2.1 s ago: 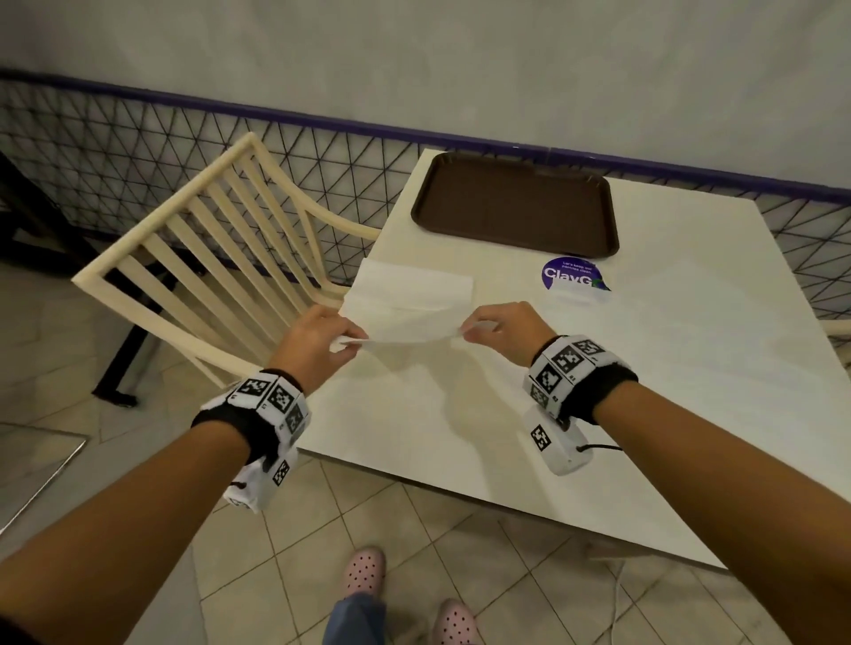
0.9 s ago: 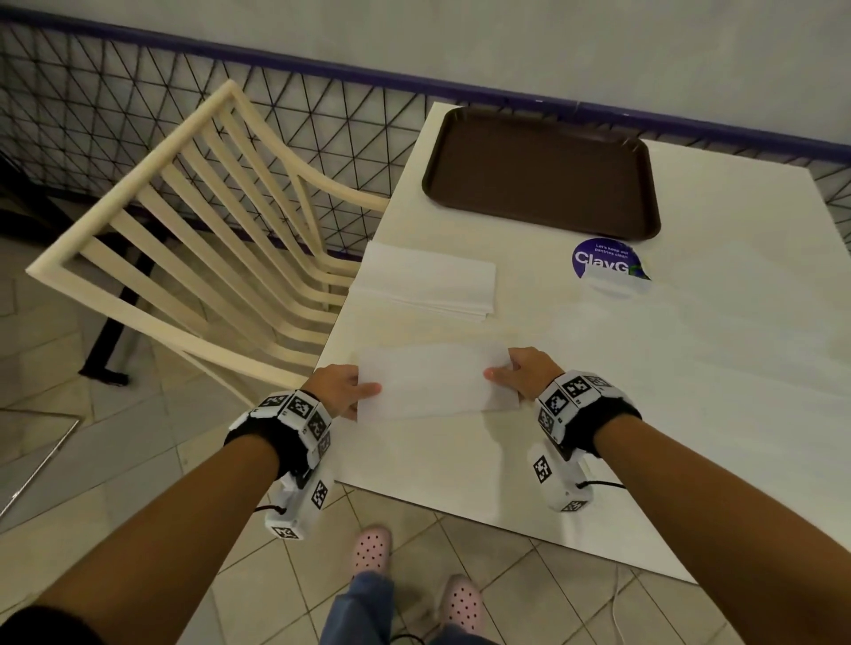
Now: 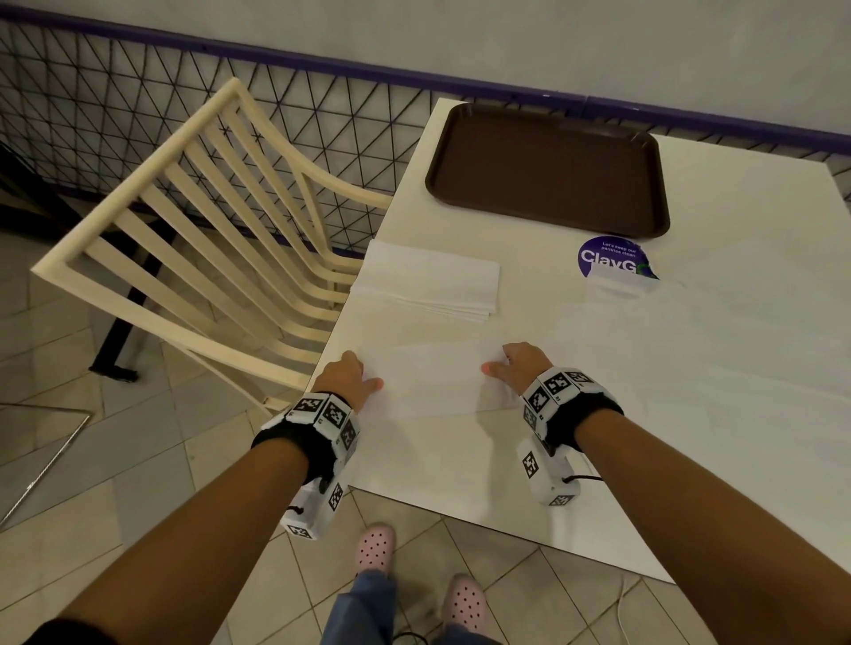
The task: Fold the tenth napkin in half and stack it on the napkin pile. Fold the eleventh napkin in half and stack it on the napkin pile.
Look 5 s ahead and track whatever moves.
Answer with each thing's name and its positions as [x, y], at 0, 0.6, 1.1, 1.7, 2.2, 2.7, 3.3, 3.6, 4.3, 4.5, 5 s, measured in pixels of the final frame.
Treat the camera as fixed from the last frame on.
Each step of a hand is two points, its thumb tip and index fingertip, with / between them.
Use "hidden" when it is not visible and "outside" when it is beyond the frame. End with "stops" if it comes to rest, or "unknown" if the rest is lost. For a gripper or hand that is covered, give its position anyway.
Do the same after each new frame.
white paper napkin: [436, 379] [440, 378] [441, 374] [435, 380] [434, 380] [430, 374] [438, 372] [440, 298] [430, 262] [427, 270] [426, 276]
left hand: [379, 378]/[356, 373] [425, 393]/[405, 366] [427, 397]/[403, 366] [463, 431]/[464, 392] [374, 430]/[365, 408] [418, 414]/[427, 370] [433, 389]/[427, 364] [413, 274]/[429, 273] [380, 273]/[401, 265] [357, 308]/[379, 297] [360, 323]/[377, 303]
right hand: [483, 366]/[503, 370] [482, 364]/[497, 364] [443, 435]/[438, 397] [483, 430]/[470, 396] [481, 421]/[467, 400] [481, 402]/[460, 382] [478, 375]/[466, 366] [494, 272]/[478, 274] [477, 282]/[458, 274] [470, 292]/[453, 284] [464, 312]/[451, 291]

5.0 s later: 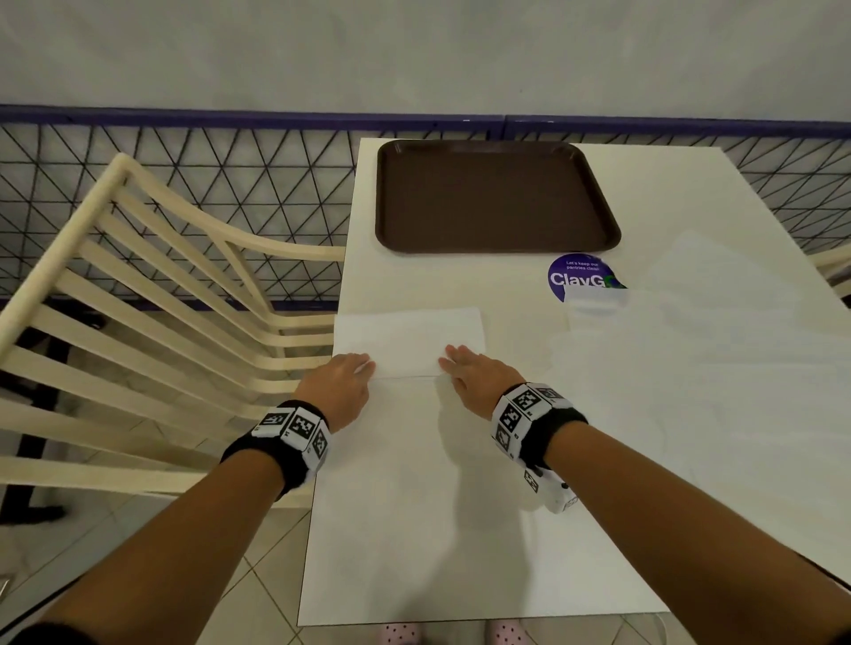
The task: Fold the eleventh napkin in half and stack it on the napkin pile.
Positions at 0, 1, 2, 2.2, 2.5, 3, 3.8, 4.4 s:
white paper napkin: hidden [653, 398] [582, 453] [536, 472] [491, 480] [468, 451] [460, 452] [457, 449]
left hand: [347, 411]/[359, 382] [600, 396]/[577, 386] [579, 445]/[568, 439] [507, 473]/[494, 466] [442, 499]/[444, 485] [416, 482]/[398, 480] [399, 473]/[379, 501] [402, 471]/[372, 459]
right hand: [460, 373]/[438, 350] [711, 414]/[729, 398] [595, 472]/[588, 450] [578, 506]/[552, 456] [547, 470]/[541, 468] [529, 446]/[533, 439] [517, 430]/[545, 439] [513, 429]/[533, 443]

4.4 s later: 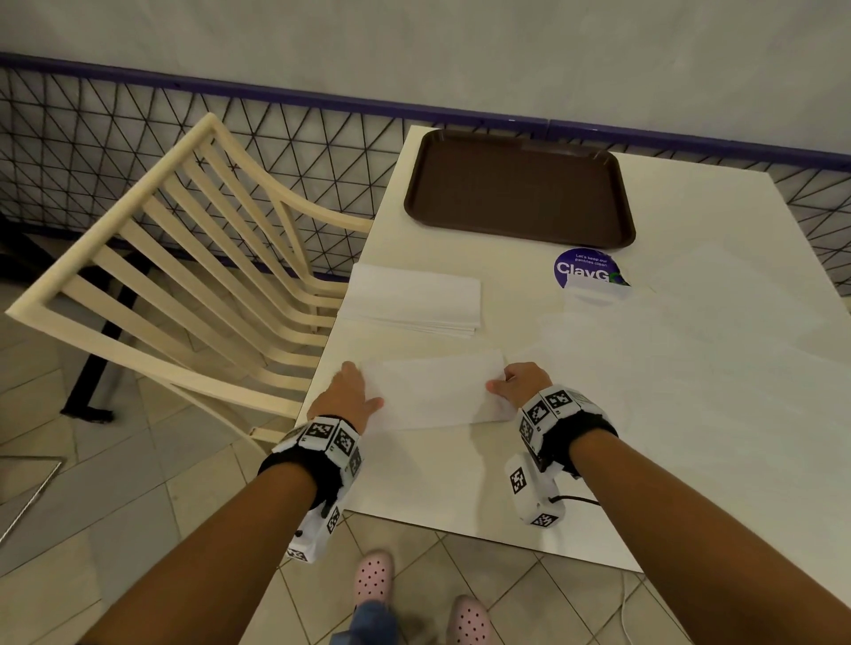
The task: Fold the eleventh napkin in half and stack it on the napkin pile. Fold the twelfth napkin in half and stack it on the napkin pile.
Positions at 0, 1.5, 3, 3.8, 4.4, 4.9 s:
white paper napkin: [433, 391] [438, 393] [438, 363] [411, 278] [409, 287] [409, 293]
left hand: [381, 397]/[359, 384] [406, 418]/[411, 389] [398, 359]/[412, 352] [369, 287]/[387, 273] [335, 342]/[362, 316] [376, 327]/[397, 309]
right hand: [489, 386]/[505, 401] [490, 437]/[477, 405] [478, 357]/[474, 354] [461, 293]/[447, 268] [466, 317]/[441, 282] [458, 334]/[434, 304]

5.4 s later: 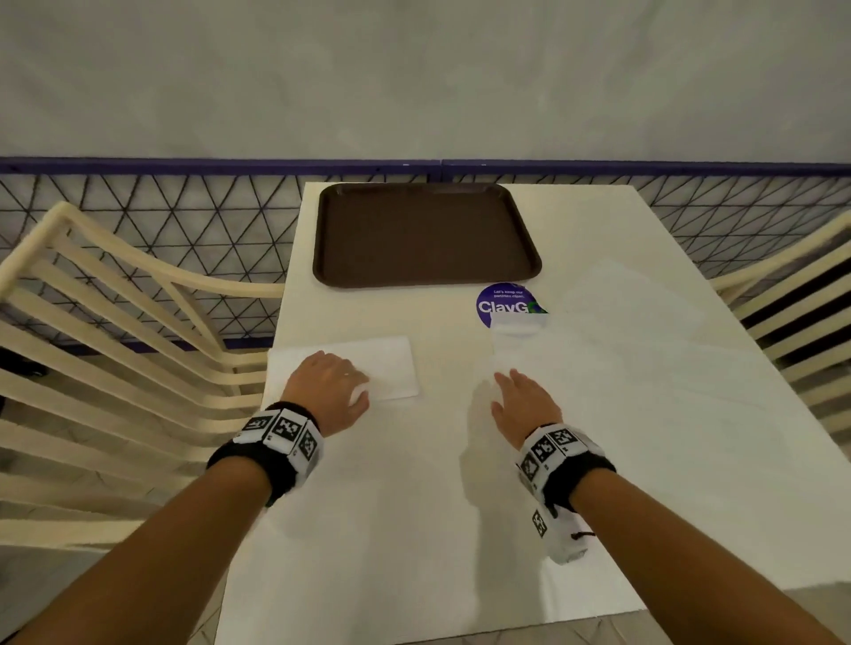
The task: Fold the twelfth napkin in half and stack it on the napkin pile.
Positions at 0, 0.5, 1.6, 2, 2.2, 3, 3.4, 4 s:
white paper napkin: hidden [524, 403] [447, 496] [412, 509] [394, 502] [376, 476] stops
left hand: [372, 387]/[369, 374] [480, 405]/[468, 418] [421, 518]/[426, 473] [386, 514]/[385, 530] [361, 508]/[350, 517] [321, 493]/[315, 504] [317, 485]/[290, 511] [317, 482]/[287, 472]
right hand: [494, 398]/[496, 367] [578, 419]/[580, 408] [495, 491]/[496, 502] [439, 539]/[441, 518] [459, 515]/[463, 503] [428, 446]/[440, 458] [426, 438]/[434, 440] [424, 437]/[438, 425]

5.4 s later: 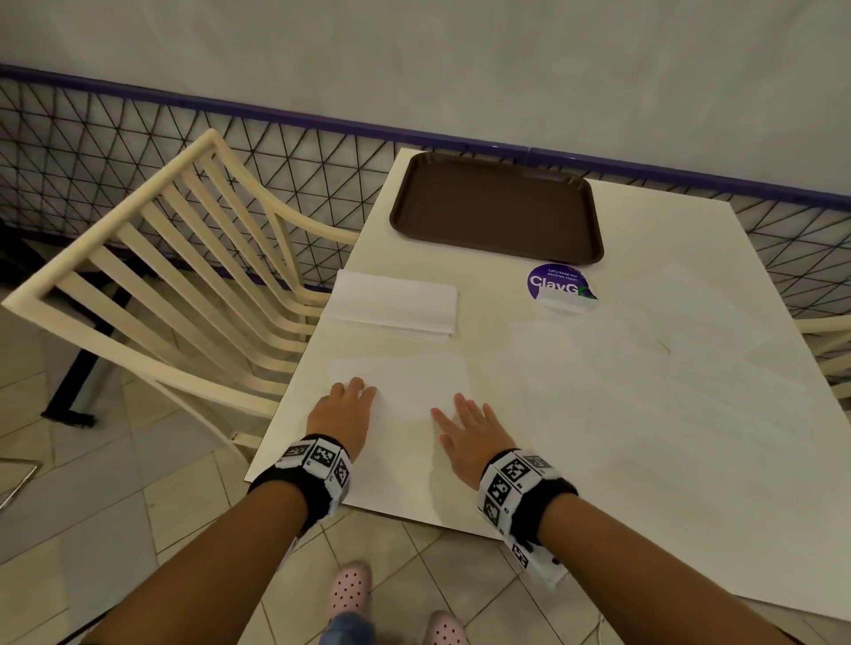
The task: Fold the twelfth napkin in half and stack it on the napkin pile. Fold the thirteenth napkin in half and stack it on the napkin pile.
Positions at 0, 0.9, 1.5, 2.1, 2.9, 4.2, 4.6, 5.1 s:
white paper napkin: [402, 386] [399, 388] [401, 387] [392, 292] [391, 298] stops
left hand: [369, 404]/[375, 374] [363, 426]/[348, 402] [345, 450]/[357, 430] [336, 263]/[370, 253] [329, 326]/[362, 301] [503, 375]/[487, 389] [553, 381]/[539, 384] [568, 418]/[588, 391]
right hand: [445, 431]/[437, 402] [464, 428]/[459, 410] [427, 424]/[438, 398] [450, 267]/[442, 267] [441, 324]/[422, 301] [598, 405]/[625, 396] [598, 409]/[624, 400] [612, 418]/[613, 409]

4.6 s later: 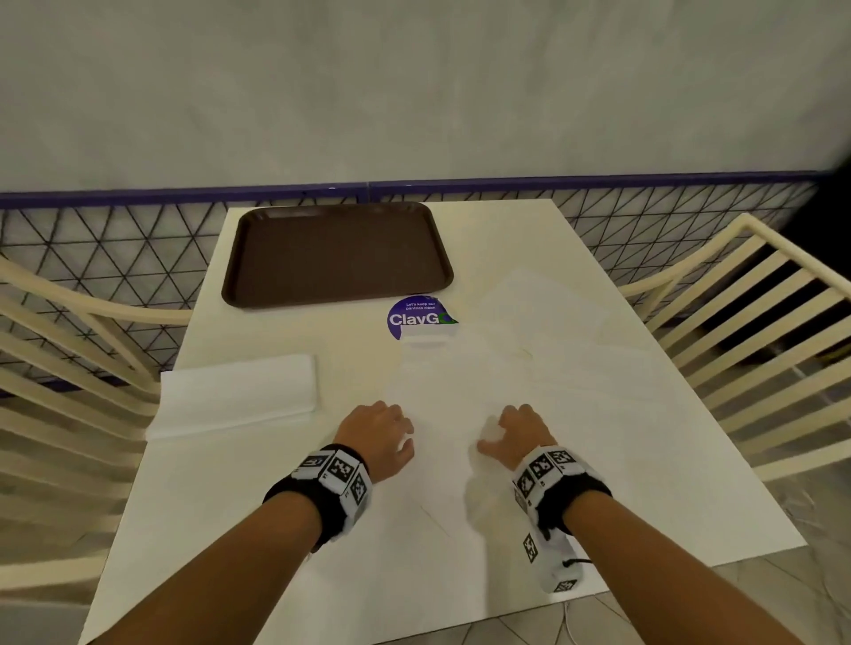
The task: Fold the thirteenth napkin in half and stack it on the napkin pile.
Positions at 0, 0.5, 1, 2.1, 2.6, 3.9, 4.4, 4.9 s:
white paper napkin: [452, 406] [454, 417] [468, 421] [299, 520] [302, 496] [296, 497] [302, 491] [292, 494]
left hand: [420, 434]/[414, 436] [448, 464]/[462, 426] [462, 454]/[460, 412] [203, 569]/[198, 566] [206, 529]/[184, 555] [274, 529]/[257, 495] [276, 582]/[246, 547] [310, 614]/[301, 575]
right hand: [478, 439]/[501, 418] [492, 444]/[493, 432] [504, 407]/[508, 416] [349, 506]/[358, 512] [339, 470]/[356, 483] [331, 467]/[347, 422] [319, 561]/[317, 511] [335, 562]/[321, 521]

